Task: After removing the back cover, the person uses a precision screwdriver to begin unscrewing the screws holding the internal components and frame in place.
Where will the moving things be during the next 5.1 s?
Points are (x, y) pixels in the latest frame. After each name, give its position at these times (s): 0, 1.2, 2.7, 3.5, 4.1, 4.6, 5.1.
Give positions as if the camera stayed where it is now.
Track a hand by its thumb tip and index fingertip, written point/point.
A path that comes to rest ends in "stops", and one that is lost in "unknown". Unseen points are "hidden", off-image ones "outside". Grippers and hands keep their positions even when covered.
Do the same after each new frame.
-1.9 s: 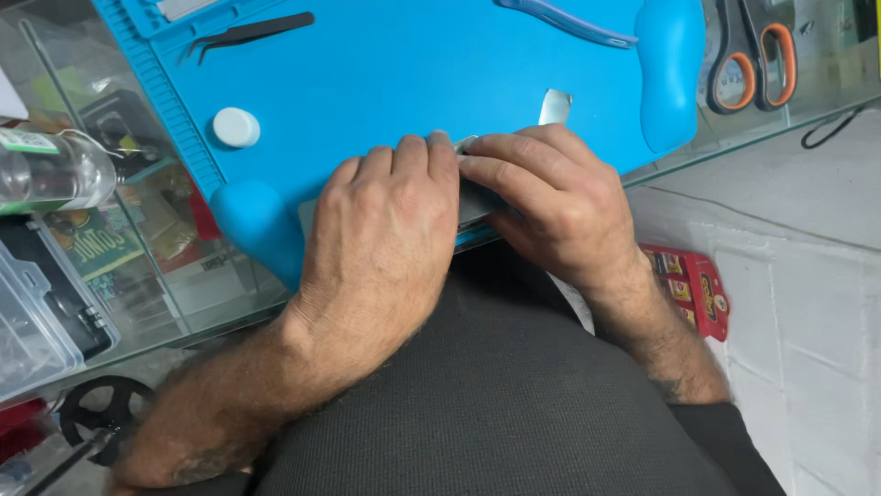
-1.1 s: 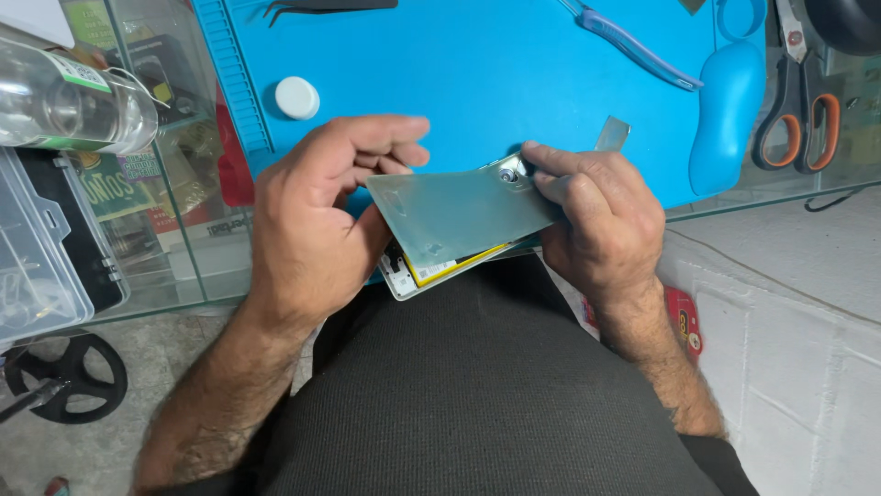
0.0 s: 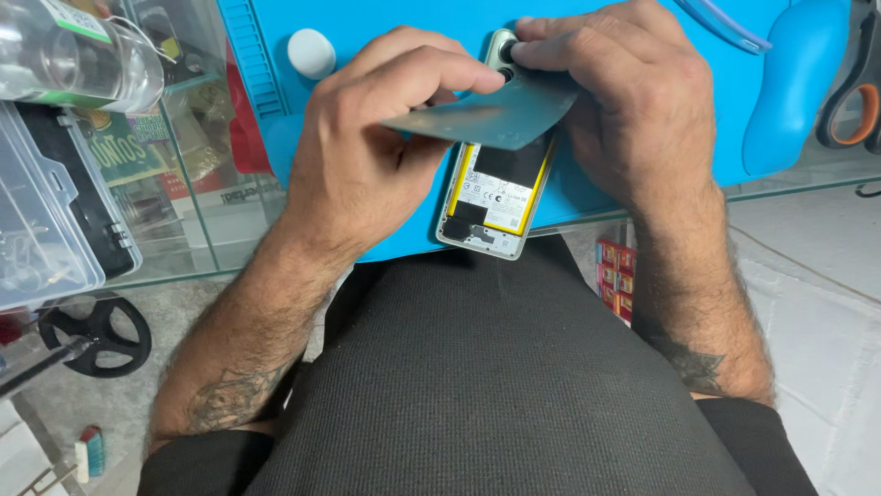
smartphone body with exposed battery: (501, 163) (520, 149) (509, 147) (500, 141) (505, 140) (518, 161) (515, 171)
phone back cover: (485, 113) (454, 26) (458, 13) (459, 6) (459, 12) (456, 6) (469, 37)
left hand: (468, 104)/(493, 90) (450, 53)/(455, 122) (452, 47)/(393, 148) (452, 49)/(389, 127) (454, 51)/(385, 137) (452, 50)/(410, 124) (460, 72)/(465, 86)
right hand: (538, 52)/(526, 57) (538, 170)/(541, 158) (503, 192)/(489, 140) (521, 157)/(500, 140) (637, 173)/(642, 142) (690, 189)/(736, 218) (705, 176)/(706, 220)

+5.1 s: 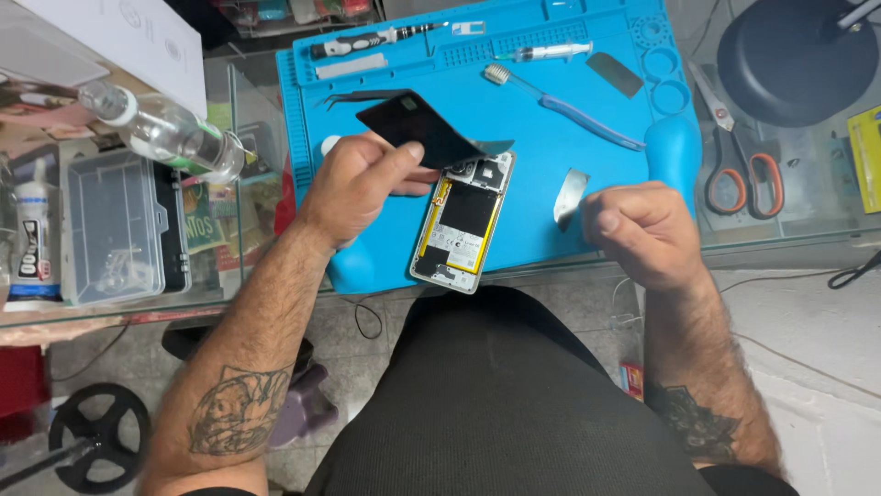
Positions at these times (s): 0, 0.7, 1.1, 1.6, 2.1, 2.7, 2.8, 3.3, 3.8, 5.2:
smartphone body with exposed battery: (464, 218) (481, 233) (482, 224) (479, 221) (474, 220) (464, 216) stops
phone back cover: (427, 132) (454, 208) (449, 214) (448, 216) (442, 214) (435, 199) (433, 197) (428, 190) (428, 189) (433, 201)
left hand: (418, 148)/(430, 165) (447, 180)/(458, 140) (434, 156)/(426, 179) (438, 158)/(431, 170) (428, 156)/(425, 176) (423, 150)/(425, 169) (421, 148)/(426, 167) (427, 154)/(426, 165) (430, 153)/(424, 164) (418, 145)/(426, 162)
right hand: (591, 214)/(612, 255) (517, 122)/(507, 128) (505, 145)/(461, 133) (522, 141)/(442, 132) (497, 142)/(444, 133) (478, 135)/(450, 134) (477, 134)/(451, 133) (468, 134)/(451, 134) (466, 132)/(452, 133) (484, 137)/(450, 135)

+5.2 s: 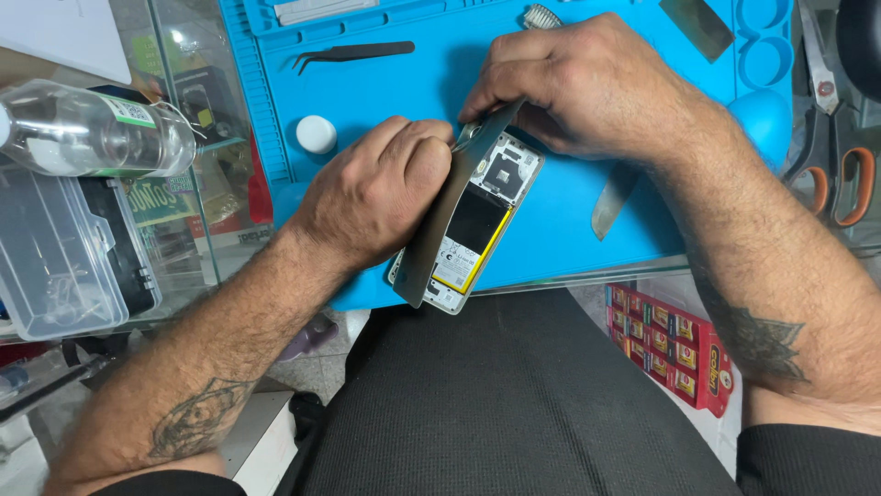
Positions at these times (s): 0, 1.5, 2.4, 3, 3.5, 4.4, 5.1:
phone back cover: (443, 204) (430, 194) (432, 199) (432, 197) (413, 185) (250, 191) (304, 162)
left hand: (425, 140)/(435, 159) (439, 150)/(435, 157) (439, 153)/(428, 161) (434, 152)/(424, 163) (429, 148)/(412, 152) (331, 211)/(305, 197) (473, 315)/(401, 214)
right hand: (509, 111)/(465, 111) (490, 124)/(464, 110) (484, 136)/(472, 111) (490, 151)/(473, 114) (490, 150)/(482, 111) (519, 97)/(486, 93) (567, 201)/(580, 184)

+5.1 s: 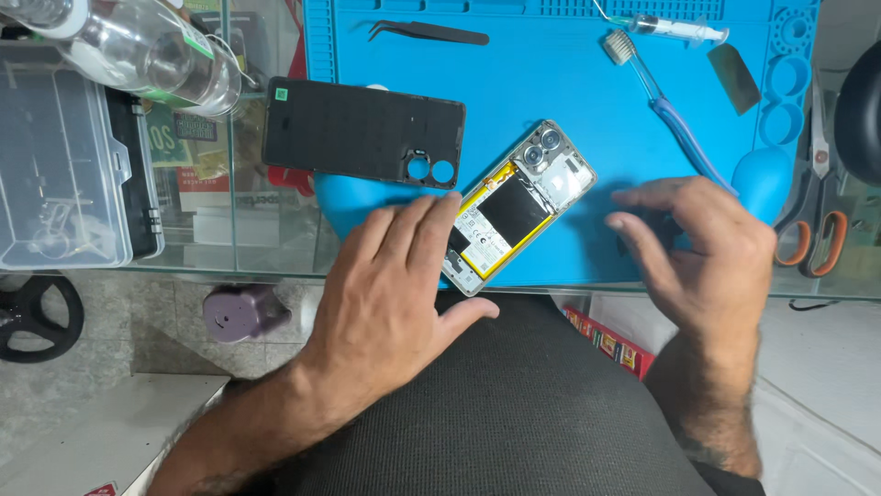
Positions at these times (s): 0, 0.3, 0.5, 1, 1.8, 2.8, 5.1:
left hand: (499, 310)/(452, 199) (494, 287)/(463, 190) (477, 264)/(488, 185) (500, 274)/(491, 178) (503, 264)/(509, 198) (503, 270)/(493, 197) (480, 263)/(486, 167)
right hand: (607, 214)/(622, 201) (582, 205)/(601, 152) (596, 197)/(603, 172) (581, 194)/(593, 169) (565, 224)/(535, 207) (545, 229)/(531, 208) (639, 210)/(655, 202)

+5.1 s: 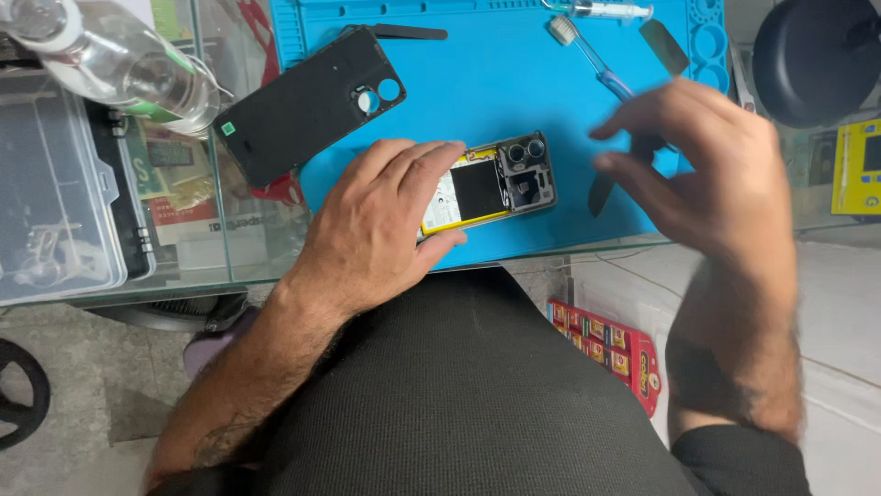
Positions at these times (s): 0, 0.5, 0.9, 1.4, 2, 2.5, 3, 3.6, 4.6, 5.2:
smartphone body with exposed battery: (471, 190) (466, 194) (463, 194) (464, 196) (470, 197) (457, 197) (464, 202) (471, 197) (483, 206) (483, 206)
left hand: (463, 244)/(457, 149) (460, 243)/(450, 142) (459, 242)/(450, 138) (459, 237)/(449, 141) (478, 141)/(514, 130) (520, 144)/(525, 137) (487, 135)/(509, 143) (512, 125)/(512, 129) (291, 257)/(273, 267) (291, 284)/(295, 282)
right hand: (599, 170)/(611, 159) (538, 133)/(534, 135) (549, 137)/(542, 140) (621, 183)/(621, 194) (681, 146)/(677, 156) (638, 186)/(638, 192) (570, 191)/(570, 199) (573, 197)/(570, 205) (713, 210)/(741, 230) (723, 221)/(704, 234)

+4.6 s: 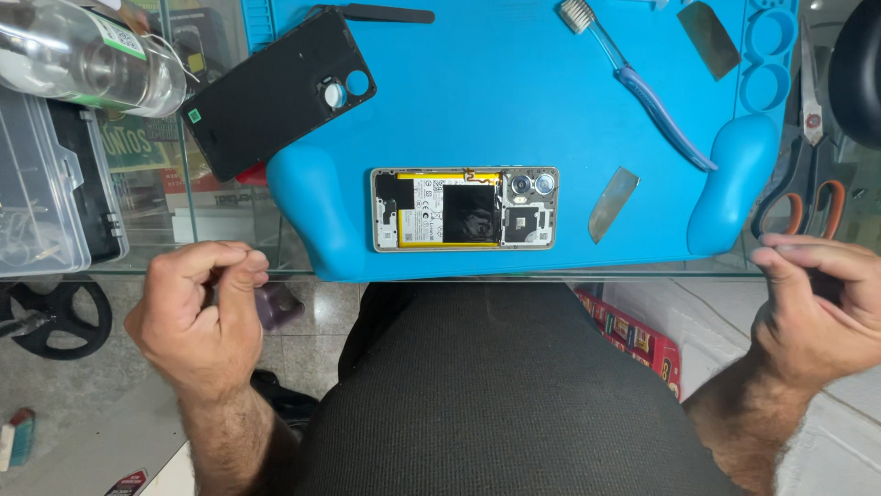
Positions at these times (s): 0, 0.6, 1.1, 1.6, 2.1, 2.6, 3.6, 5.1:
left hand: (255, 245)/(234, 255) (235, 282)/(250, 275) (284, 308)/(261, 318) (300, 295)/(273, 273) (463, 271)/(434, 156) (480, 242)/(469, 162) (479, 239)/(463, 174) (483, 230)/(450, 174)
right hand: (754, 229)/(784, 258) (757, 249)/(735, 258) (693, 276)/(725, 287) (699, 245)/(728, 254) (519, 273)/(535, 191) (512, 260)/(517, 193) (494, 259)/(490, 182) (505, 259)/(524, 189)

